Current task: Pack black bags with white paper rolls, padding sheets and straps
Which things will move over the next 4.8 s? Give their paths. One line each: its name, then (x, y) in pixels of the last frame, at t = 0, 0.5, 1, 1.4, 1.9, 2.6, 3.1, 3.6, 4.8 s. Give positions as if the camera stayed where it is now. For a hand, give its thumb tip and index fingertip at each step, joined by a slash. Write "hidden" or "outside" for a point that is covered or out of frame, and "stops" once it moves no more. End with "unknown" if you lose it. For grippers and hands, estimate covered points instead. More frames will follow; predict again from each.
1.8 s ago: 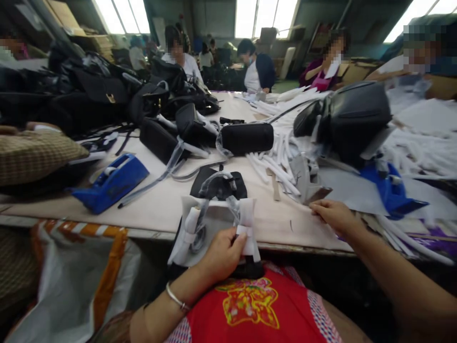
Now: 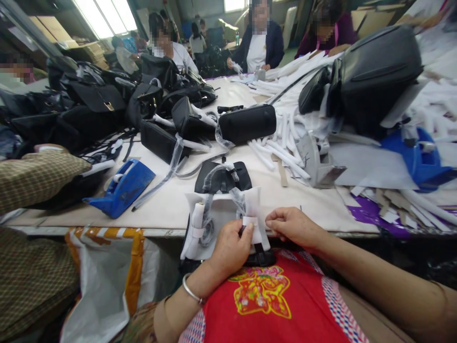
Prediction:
left hand: (252, 225)/(252, 237) (256, 225)/(257, 235) (256, 225)/(258, 236) (259, 237)/(253, 231) (206, 218)/(206, 222) (199, 190)/(198, 185) (203, 188)/(199, 187) (203, 187)/(200, 188) (187, 203)/(192, 185)
right hand: (266, 223)/(267, 225) (253, 223)/(260, 230) (253, 221)/(257, 225) (249, 219)/(250, 214) (246, 220)/(239, 213) (253, 191)/(251, 186) (246, 187)/(243, 179) (243, 215)/(233, 192) (260, 208)/(252, 195)

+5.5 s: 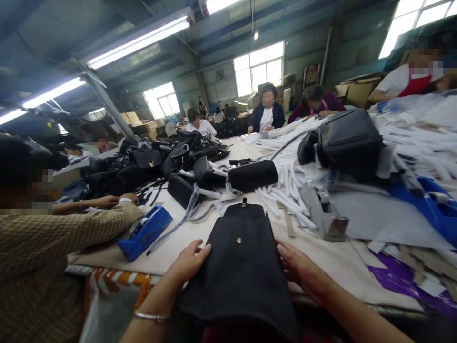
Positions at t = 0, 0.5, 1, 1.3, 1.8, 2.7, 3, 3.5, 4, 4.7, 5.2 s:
black backpack with gold clasp and wrapped straps: (239, 267) (255, 277) (259, 279) (261, 275) (257, 280) (249, 250) stops
left hand: (209, 245)/(206, 241) (216, 249)/(213, 243) (216, 236)/(222, 249) (219, 241)/(220, 243) (239, 247)/(244, 235) (251, 257)/(263, 241) stops
right hand: (278, 246)/(266, 242) (276, 246)/(278, 237) (261, 233)/(264, 241) (259, 235)/(261, 235) (263, 234)/(264, 233) (365, 222)/(358, 216) (360, 218)/(357, 209) (362, 230)/(360, 232) (363, 233)/(357, 224) (364, 227)/(361, 233) (360, 217)/(366, 223)

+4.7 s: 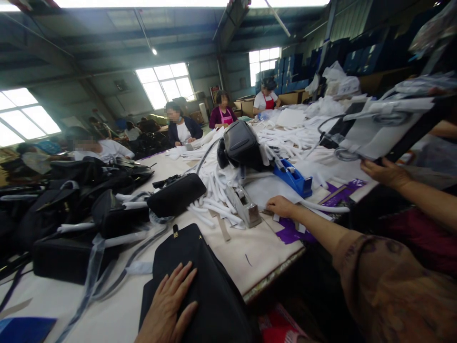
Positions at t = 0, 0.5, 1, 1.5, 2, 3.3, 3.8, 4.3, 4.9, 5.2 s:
white padding sheet: (271, 191) (272, 190) (264, 192) (190, 263) (163, 301) (176, 306) (184, 259) (167, 305) (163, 298) (155, 305)
left hand: (190, 299)/(197, 271) (190, 300)/(196, 272) (189, 301)/(195, 273) (139, 297)/(159, 269) (146, 307)/(154, 293) (126, 324)/(128, 320) unknown
right hand: (269, 208)/(269, 213) (265, 201)/(269, 204) (261, 173)/(261, 179) (174, 309)/(169, 319) (159, 316)/(154, 308) (211, 261)/(207, 234) (216, 270)/(209, 257) (213, 280)/(208, 274) (199, 295)/(201, 299) (201, 295)/(203, 302)

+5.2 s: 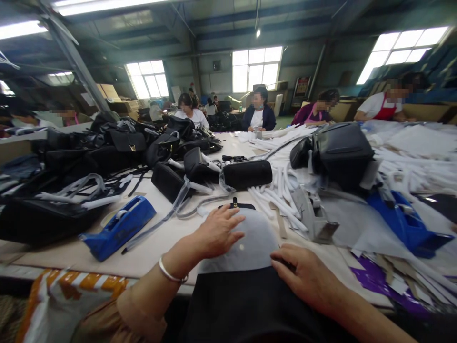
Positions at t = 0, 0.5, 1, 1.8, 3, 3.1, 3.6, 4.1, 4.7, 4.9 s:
left hand: (238, 232)/(241, 217) (243, 248)/(250, 231) (245, 240)/(252, 230) (247, 245)/(255, 235) (252, 258)/(258, 234) (254, 259)/(258, 233) (256, 254)/(256, 232) (254, 259)/(257, 233) (251, 265)/(254, 243) (252, 273)/(256, 249)
right hand: (274, 261)/(270, 267) (277, 271)/(269, 264) (284, 228)/(274, 205) (220, 162)/(222, 136) (219, 223)/(216, 204) (227, 239)/(225, 220) (253, 245)/(254, 226) (247, 247)/(245, 227) (255, 257)/(254, 233) (244, 246)/(242, 226)

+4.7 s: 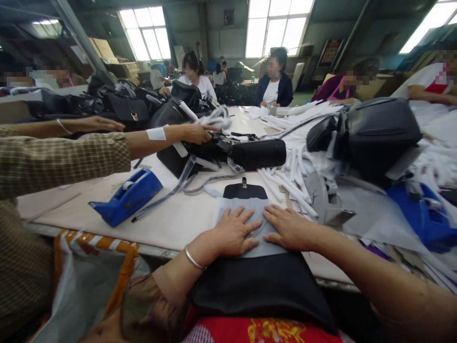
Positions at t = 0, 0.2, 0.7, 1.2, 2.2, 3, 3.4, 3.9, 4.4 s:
black backpack with gold clasp and wrapped straps: (253, 259) (253, 259) (253, 259) (253, 259) (253, 256) (253, 263) (253, 275) (161, 251) (161, 251)
white paper roll: hidden hidden hidden hidden hidden hidden hidden (291, 187) (278, 186)
left hand: (260, 244)/(263, 223) (261, 252)/(266, 229) (257, 245)/(259, 216) (249, 236)/(255, 217) (260, 245)/(261, 222) stops
right hand: (264, 237)/(263, 214) (254, 226)/(252, 206) (249, 231)/(248, 207) (250, 235)/(249, 210) (242, 192)/(247, 180) unknown

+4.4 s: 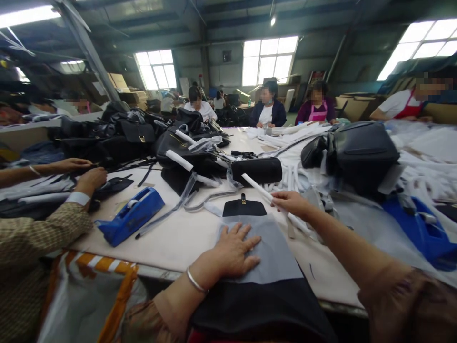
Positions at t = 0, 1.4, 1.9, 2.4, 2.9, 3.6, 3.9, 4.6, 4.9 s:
black backpack with gold clasp and wrapped straps: (253, 274) (253, 274) (253, 274) (253, 274) (253, 274) (253, 274) (254, 277) (259, 286) (260, 285)
white padding sheet: (256, 249) (256, 249) (256, 249) (256, 249) (256, 249) (256, 249) (256, 249) (251, 261) (243, 263)
right hand: (272, 203)/(267, 203) (233, 216)/(218, 206) (109, 149)/(91, 94) (38, 121)/(21, 55) (200, 179)/(195, 171) (243, 202)/(250, 196) (245, 210)/(248, 208) (250, 237)/(248, 240) (253, 246)/(248, 245)

